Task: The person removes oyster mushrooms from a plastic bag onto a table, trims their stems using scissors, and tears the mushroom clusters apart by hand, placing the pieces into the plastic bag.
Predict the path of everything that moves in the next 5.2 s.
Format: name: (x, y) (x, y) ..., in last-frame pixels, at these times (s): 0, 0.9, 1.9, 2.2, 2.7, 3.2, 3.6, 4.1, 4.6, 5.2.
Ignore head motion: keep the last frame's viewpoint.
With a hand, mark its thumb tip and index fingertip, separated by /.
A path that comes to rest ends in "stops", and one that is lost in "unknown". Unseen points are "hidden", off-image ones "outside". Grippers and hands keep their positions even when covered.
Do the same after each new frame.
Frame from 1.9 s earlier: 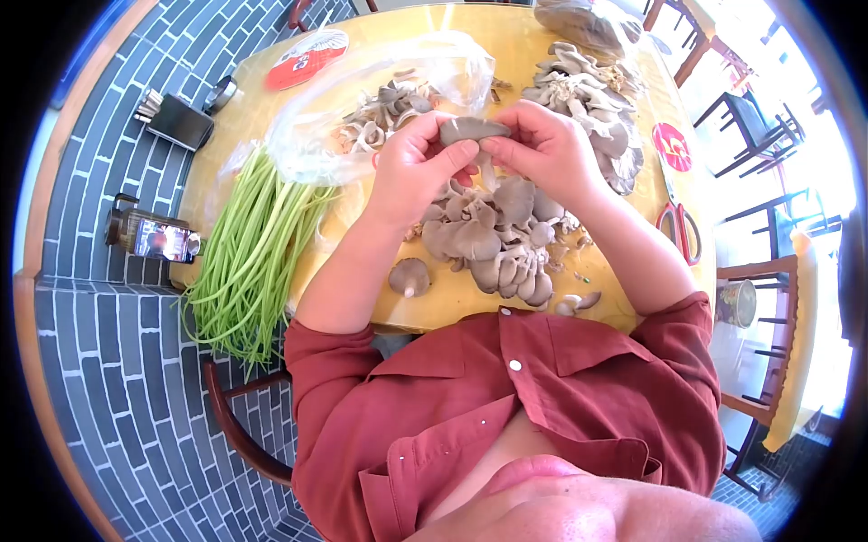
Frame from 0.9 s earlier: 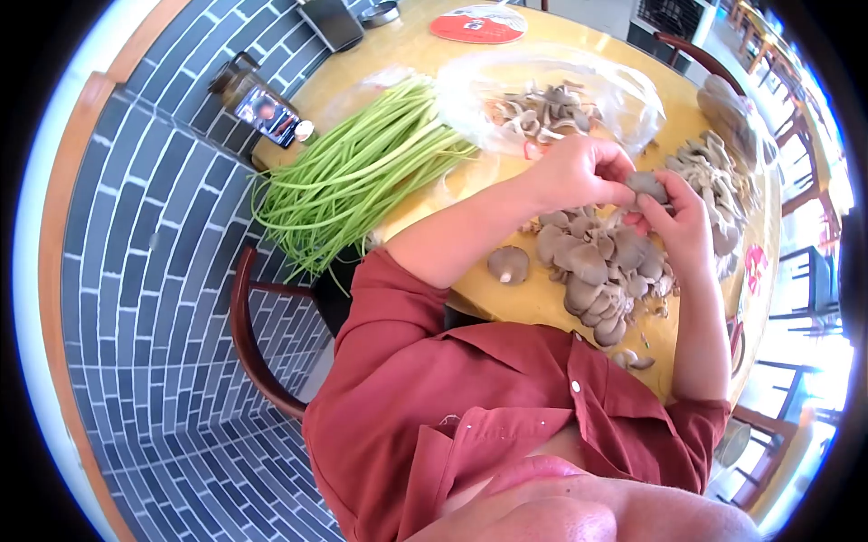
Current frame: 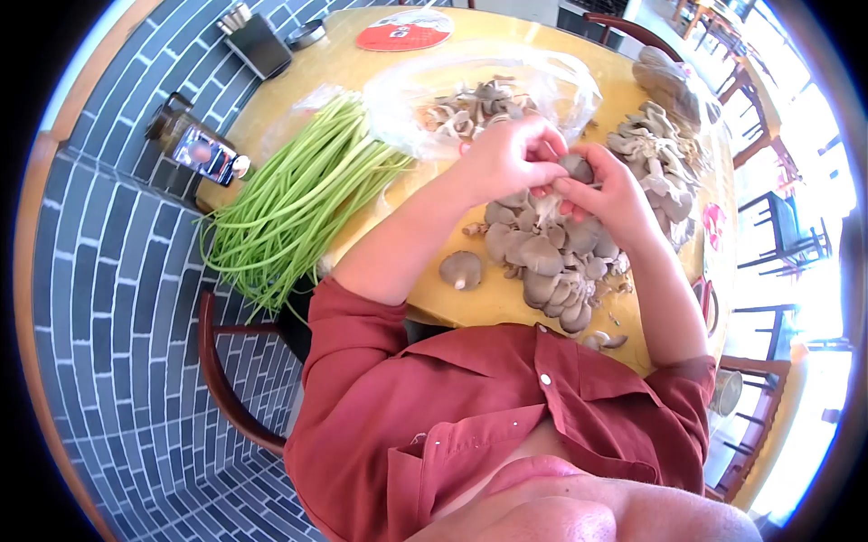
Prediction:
broad gray oyster mushroom: (583, 234) (582, 222) (612, 185) (631, 174) (599, 182) (598, 185) (606, 181) (583, 173) hidden hidden
gray oyster mushroom: hidden hidden hidden hidden hidden hidden hidden hidden (572, 212) (585, 180)
left hand: (556, 166)/(558, 153) (518, 198)/(531, 175) (568, 221)/(573, 203) (572, 223)/(581, 195) (584, 204)/(580, 180) (587, 209)/(579, 186) (588, 203)/(581, 184) (582, 189)/(580, 171) (500, 114)/(499, 92) (577, 189)/(583, 175)
right hand: (559, 181)/(559, 164) (576, 226)/(573, 205) (612, 189)/(613, 162) (630, 187)/(641, 142) (600, 200)/(602, 179) (600, 201)/(603, 183) (621, 185)/(617, 175) (588, 199)/(595, 161) (596, 220)/(583, 194) (605, 202)/(593, 183)

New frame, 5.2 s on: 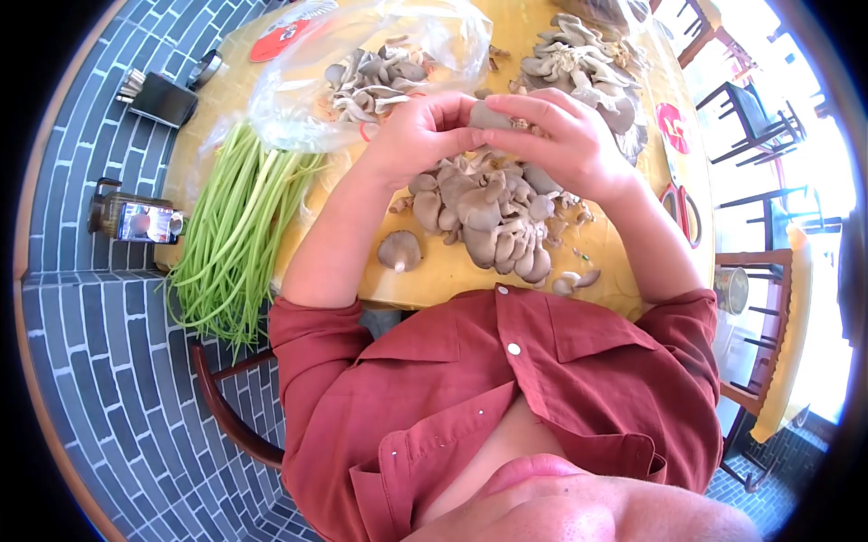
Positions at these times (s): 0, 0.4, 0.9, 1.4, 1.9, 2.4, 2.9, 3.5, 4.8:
gray oyster mushroom: (491, 118) (493, 116) (502, 116) (499, 123) (549, 78) (490, 116) (481, 117) (464, 114) hidden
left hand: (484, 131)/(491, 113) (486, 133)/(481, 114) (482, 134)/(484, 119) (477, 135)/(481, 122) (431, 90)/(435, 86) (491, 139)/(480, 119) (474, 126)/(467, 111) (481, 134)/(474, 109) (438, 146)/(466, 114)
right hand: (522, 135)/(496, 119) (502, 129)/(500, 112) (506, 126)/(508, 113) (499, 134)/(502, 118) (546, 86)/(543, 75) (506, 128)/(500, 112) (527, 107)/(520, 98) (504, 128)/(496, 93) (485, 163)/(483, 138)

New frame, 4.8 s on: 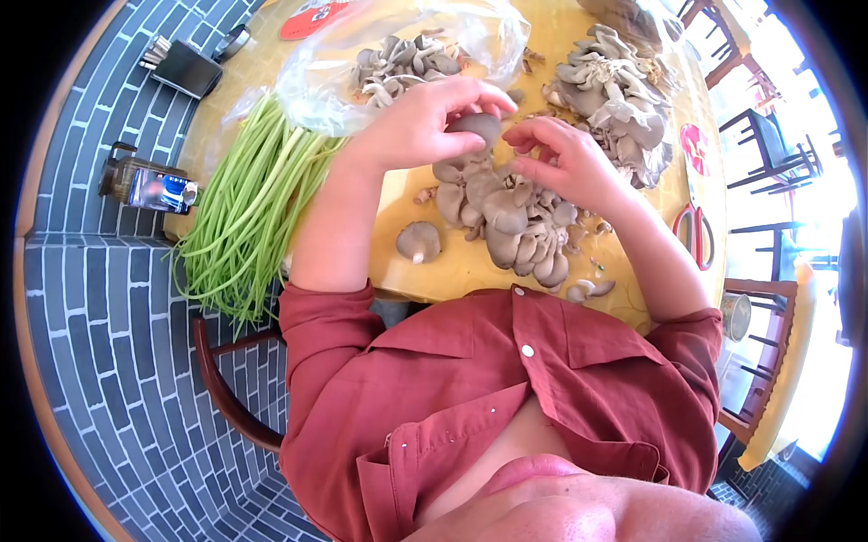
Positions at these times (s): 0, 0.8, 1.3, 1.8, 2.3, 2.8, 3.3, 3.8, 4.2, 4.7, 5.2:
gray oyster mushroom: (475, 131) (531, 108) (533, 117) (530, 119) (529, 122) (569, 105) (542, 123) (546, 132) (575, 103) (510, 106) hidden
clear plastic bag: (401, 61) (401, 61) (401, 61) (401, 61) (401, 61) (401, 61) (401, 61) (401, 61) (401, 61) (401, 61) (396, 39)
left hand: (471, 141)/(503, 112) (523, 135)/(511, 108) (530, 141)/(517, 115) (523, 145)/(521, 129) (529, 140)/(518, 116) (490, 106)/(490, 84) (526, 145)/(518, 124) (530, 156)/(522, 138) (426, 63)/(427, 52) (475, 90)/(463, 76) (388, 96)/(392, 88)
right hand: (516, 163)/(516, 138) (540, 127)/(537, 107) (543, 130)/(539, 117) (538, 136)/(531, 124) (542, 135)/(537, 123) (573, 109)/(563, 96) (538, 133)/(534, 116) (542, 140)/(539, 123) (597, 101)/(581, 87) (502, 118)/(492, 103) (429, 36)/(420, 17)

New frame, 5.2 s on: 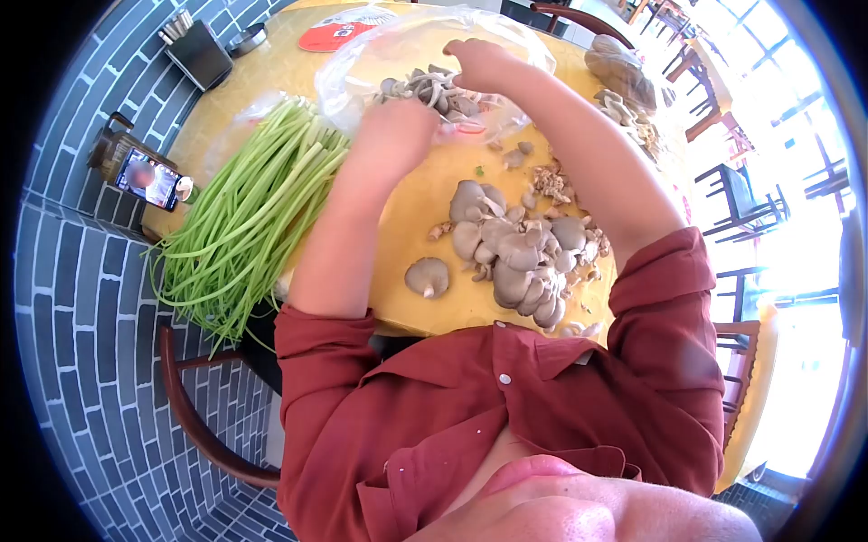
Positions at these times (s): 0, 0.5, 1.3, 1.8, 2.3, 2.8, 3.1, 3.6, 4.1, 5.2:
small gray oyster mushroom: (514, 159) (514, 159) (519, 163) (513, 133) hidden hidden hidden hidden hidden hidden
pale gray oyster mushroom: hidden hidden hidden hidden (496, 196) (496, 196) (498, 195) (556, 155) (573, 144) (530, 150)
small oyster mushroom cluster: (471, 222) (471, 222) (471, 222) (471, 222) (471, 222) (471, 222) (472, 223) (507, 204) (504, 201) (513, 209)
clear plastic bag: (431, 75) (433, 74) (442, 94) stops
left hand: (416, 129)/(421, 123) (435, 95)/(422, 96) (507, 159)/(503, 144) (501, 124)/(497, 115) (435, 105)/(443, 87) (481, 159)/(491, 148) (473, 182)/(498, 156) (474, 192)/(508, 167) (476, 189)/(497, 168) (520, 154)/(532, 135)
right hand: (458, 78)/(451, 57) (506, 68)/(499, 48) (533, 162)/(527, 150) (529, 130)/(528, 121) (504, 141)/(490, 121) (504, 200)/(501, 184) (501, 202)/(498, 179) (554, 169)/(562, 136) (574, 155)/(587, 124) (570, 160)/(563, 141)

